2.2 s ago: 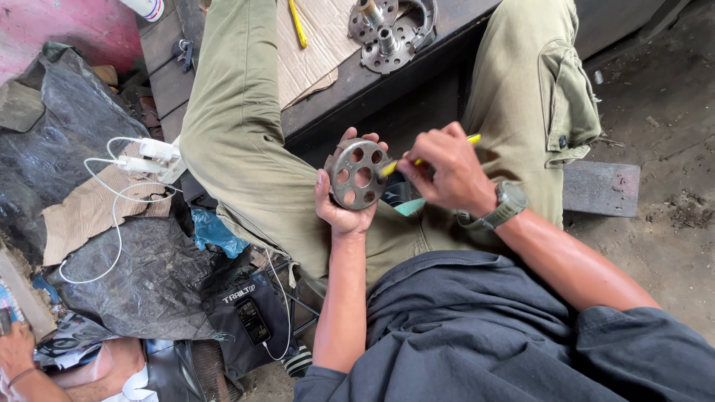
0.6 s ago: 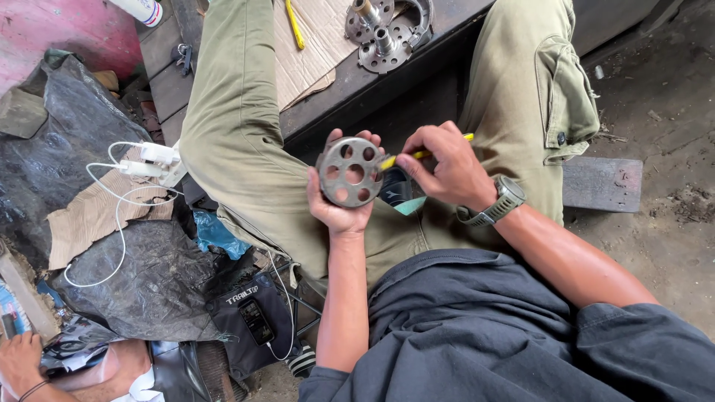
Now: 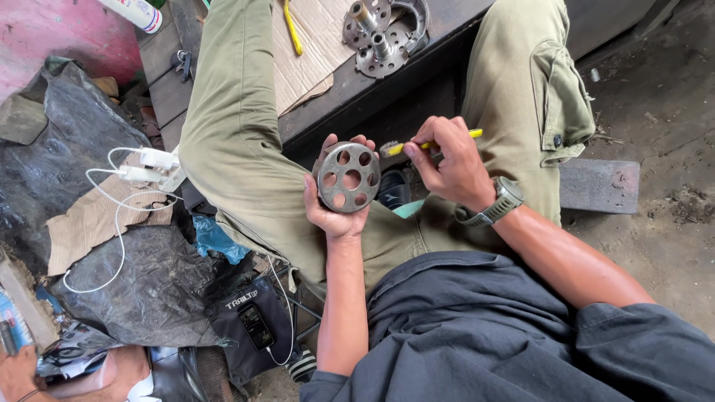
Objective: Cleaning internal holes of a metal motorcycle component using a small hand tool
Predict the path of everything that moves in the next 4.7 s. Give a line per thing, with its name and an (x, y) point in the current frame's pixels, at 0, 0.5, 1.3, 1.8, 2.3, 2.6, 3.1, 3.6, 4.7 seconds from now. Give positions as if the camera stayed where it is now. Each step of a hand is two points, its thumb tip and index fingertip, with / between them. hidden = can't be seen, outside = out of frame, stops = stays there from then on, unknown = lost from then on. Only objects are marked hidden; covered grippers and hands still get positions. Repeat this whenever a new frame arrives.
round perforated metal clutch drum: (349, 178) (359, 178) (366, 179) stops
small yellow-handled wire brush: (431, 143) (419, 161) (435, 142) (420, 158) (432, 150) (435, 145) (432, 145) (425, 154) (419, 150)
left hand: (305, 176)/(332, 137) (319, 172)/(346, 136) (331, 171)/(361, 137) (335, 171)/(365, 137) (336, 169)/(368, 137) (333, 167)/(367, 135) (334, 165)/(370, 138) (334, 163)/(367, 139) (341, 168)/(366, 136)
right hand: (409, 146)/(418, 146) (391, 173)/(400, 172) (411, 146)/(421, 145) (393, 165)/(402, 169) (406, 154)/(414, 158) (410, 146)/(417, 149) (405, 148)/(411, 149) (398, 163)/(400, 160) (407, 150)/(408, 149)

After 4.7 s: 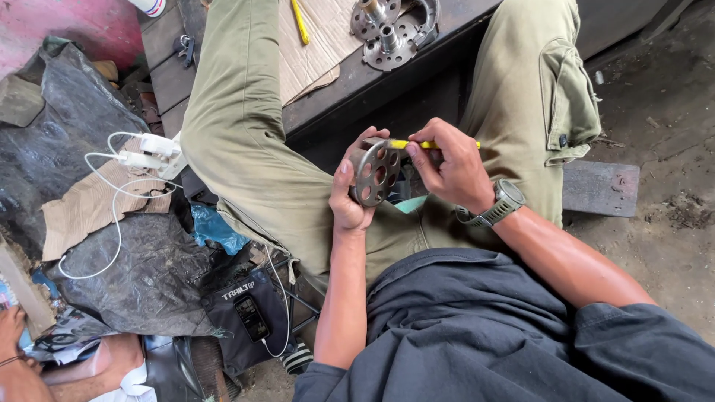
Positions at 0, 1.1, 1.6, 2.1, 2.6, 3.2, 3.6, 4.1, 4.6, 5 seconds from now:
round perforated metal clutch drum: (374, 173) (381, 174) (383, 175) (389, 178) (383, 173) (378, 171) stops
small yellow-handled wire brush: (425, 145) (421, 157) (428, 153) (428, 140) (412, 160) (408, 166) (405, 174) (409, 167) (417, 155) (406, 174)
left hand: (345, 161)/(371, 129) (347, 157)/(382, 130) (349, 156)/(386, 132) (357, 155)/(396, 134) (352, 159)/(379, 129) (351, 162)/(375, 129) (342, 163)/(367, 128) (352, 166)/(373, 129) stops
right hand: (412, 145)/(413, 143) (398, 159)/(405, 162) (406, 152)/(414, 155) (419, 138)/(424, 139) (404, 158)/(404, 161) (401, 162)/(407, 168) (397, 174)/(403, 175) (399, 166)/(404, 171) (412, 151)/(415, 150) (396, 172)/(399, 174)

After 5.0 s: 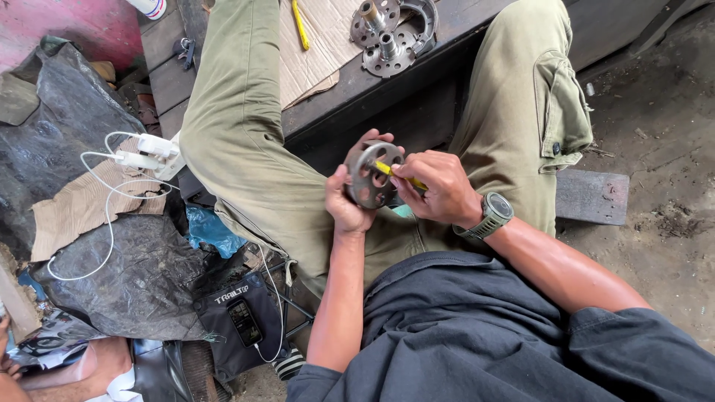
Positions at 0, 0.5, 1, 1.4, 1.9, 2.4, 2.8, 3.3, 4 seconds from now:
small yellow-handled wire brush: (404, 178) (414, 163) (412, 161) (419, 157) (424, 150) (411, 165) (411, 162) (417, 161) (413, 171)
left hand: (339, 167)/(374, 130) (353, 164)/(381, 132) (347, 157)/(379, 131) (345, 161)/(380, 131) (343, 156)/(376, 128) (350, 156)/(380, 133) stops
right hand: (396, 176)/(398, 177) (403, 161)/(403, 160) (395, 165)/(395, 164) (395, 170)/(394, 167) (401, 159)/(399, 158) (391, 173)/(388, 172) (391, 170)/(387, 169) (395, 171)/(393, 170) (392, 178)/(393, 182)

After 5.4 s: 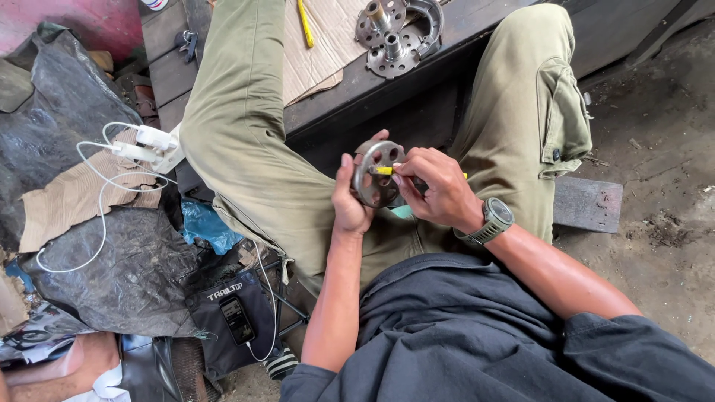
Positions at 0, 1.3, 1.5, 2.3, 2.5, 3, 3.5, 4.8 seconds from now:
small yellow-handled wire brush: (418, 173) (427, 161) (425, 159) (415, 174) (419, 181) (414, 182) (408, 192) (409, 188)
right hand: (398, 173)/(404, 180) (406, 164)/(407, 161) (401, 168)/(400, 164) (393, 182)/(393, 181) (391, 190)/(395, 191) (390, 183)/(395, 188) (387, 190)/(390, 194) (385, 188)/(389, 191)

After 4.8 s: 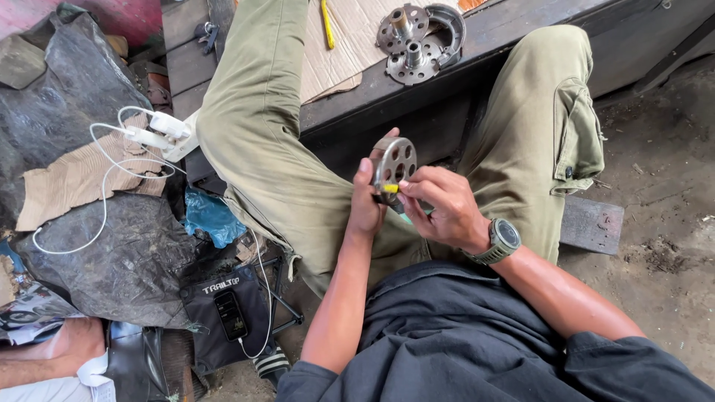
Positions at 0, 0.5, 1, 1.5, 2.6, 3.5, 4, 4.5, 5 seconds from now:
small yellow-handled wire brush: (425, 193) (421, 196) (423, 190) (431, 180) (439, 167) (428, 180) (447, 159) (429, 181) (435, 175)
left hand: (363, 161)/(391, 134) (354, 163)/(388, 133) (370, 163)/(390, 135) (354, 158)/(394, 132) (356, 144)/(398, 140) (372, 145)/(417, 161) (369, 149)/(415, 156) (354, 138)/(397, 145) (348, 143)/(393, 134)
right hand: (401, 191)/(404, 194) (399, 195)/(404, 200) (402, 188)/(405, 193) (417, 176)/(416, 173) (411, 174)/(409, 170) (403, 193)/(403, 197) (422, 169)/(419, 168) (403, 196)/(401, 197) (410, 187)/(406, 190)

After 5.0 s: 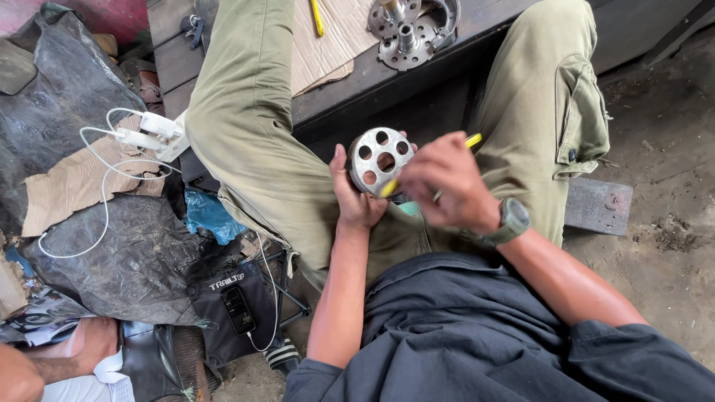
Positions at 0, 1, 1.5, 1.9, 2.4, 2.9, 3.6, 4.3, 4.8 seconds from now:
round perforated metal clutch drum: (381, 162) (339, 156) (350, 158) (351, 158) (339, 158) (345, 160) (348, 160) stops
small yellow-handled wire brush: (430, 165) (423, 177) (412, 182) (411, 182) (422, 180) (416, 179) (419, 176) (433, 168) (428, 182)
left hand: (340, 136)/(387, 124) (298, 164)/(320, 118) (307, 166)/(329, 120) (308, 164)/(332, 121) (299, 166)/(323, 123) (301, 167)/(324, 121) (304, 165)/(331, 121) (308, 154)/(341, 117) (307, 158)/(339, 118)
right hand: (405, 179)/(401, 182) (399, 183)/(404, 185) (389, 191)/(392, 194) (389, 191)/(392, 194) (397, 189)/(403, 191) (395, 186)/(398, 186) (400, 182)/(402, 181) (407, 175)/(413, 175) (402, 192)/(406, 195)

